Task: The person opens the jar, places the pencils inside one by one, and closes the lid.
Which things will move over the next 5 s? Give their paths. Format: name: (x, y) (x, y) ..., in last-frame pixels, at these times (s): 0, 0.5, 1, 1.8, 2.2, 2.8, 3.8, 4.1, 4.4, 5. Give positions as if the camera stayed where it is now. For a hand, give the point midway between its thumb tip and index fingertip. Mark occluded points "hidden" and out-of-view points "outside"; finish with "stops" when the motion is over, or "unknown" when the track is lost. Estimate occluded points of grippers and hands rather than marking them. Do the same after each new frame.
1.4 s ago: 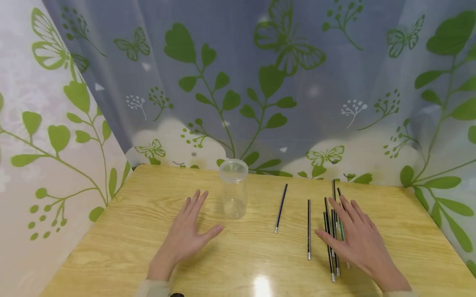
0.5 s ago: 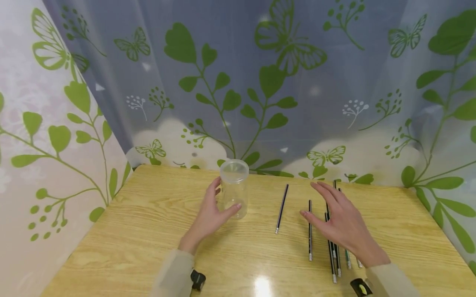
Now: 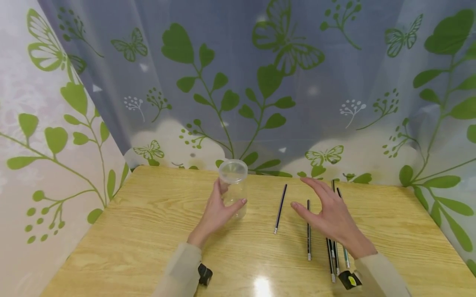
clear plastic jar: (234, 196) (241, 204) (244, 212) stops
round translucent jar lid: (233, 170) (241, 180) (243, 189) stops
left hand: (235, 185) (243, 195) (246, 203) stops
right hand: (295, 188) (284, 186) (265, 190) (244, 189) (241, 189) (241, 187) (240, 187) (239, 186) (246, 187) (248, 186)

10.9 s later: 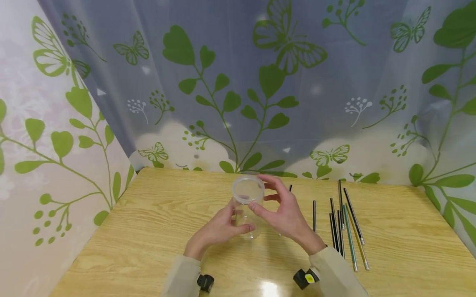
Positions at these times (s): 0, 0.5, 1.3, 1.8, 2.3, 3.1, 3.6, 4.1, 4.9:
round translucent jar lid: (248, 189) (248, 189) (248, 189) (248, 186) (247, 185) (248, 185) (252, 187) (260, 192) (268, 202)
right hand: (253, 189) (254, 187) (247, 189) (247, 190) (247, 188) (248, 188) (254, 191) (260, 196) (269, 209)

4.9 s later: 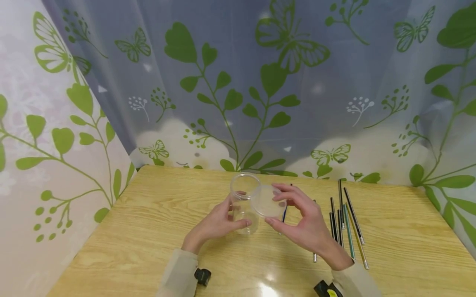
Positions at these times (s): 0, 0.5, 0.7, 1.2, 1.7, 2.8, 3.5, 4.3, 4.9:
round translucent jar lid: (269, 200) (274, 210) (276, 215) (278, 227) (278, 240) (268, 268) stops
right hand: (270, 208) (275, 218) (277, 224) (280, 236) (279, 248) (267, 270) (267, 266) (300, 230) (321, 227)

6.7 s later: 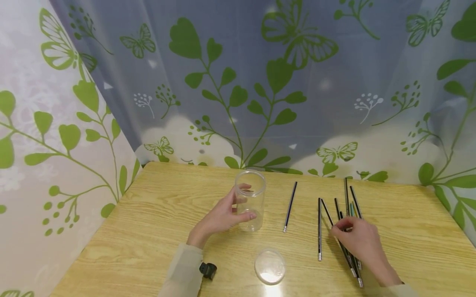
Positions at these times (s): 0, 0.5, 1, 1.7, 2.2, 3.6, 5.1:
black pencil: (334, 230) (337, 227) (339, 213) (338, 192) (332, 178) (300, 151) (269, 169)
right hand: (329, 225) (331, 213) (333, 205) (336, 183) (330, 169) (303, 145) (280, 154)

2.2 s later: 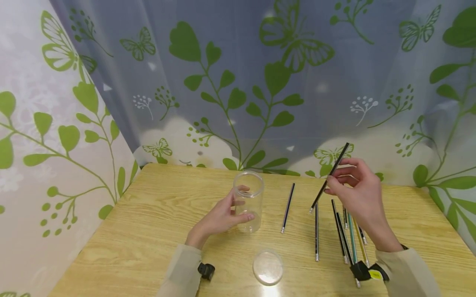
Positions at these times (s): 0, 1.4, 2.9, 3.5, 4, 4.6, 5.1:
black pencil: (329, 178) (297, 152) (267, 170) (254, 186) (250, 201) stops
right hand: (327, 170) (300, 147) (278, 155) (269, 164) (260, 179) (274, 178) (288, 185)

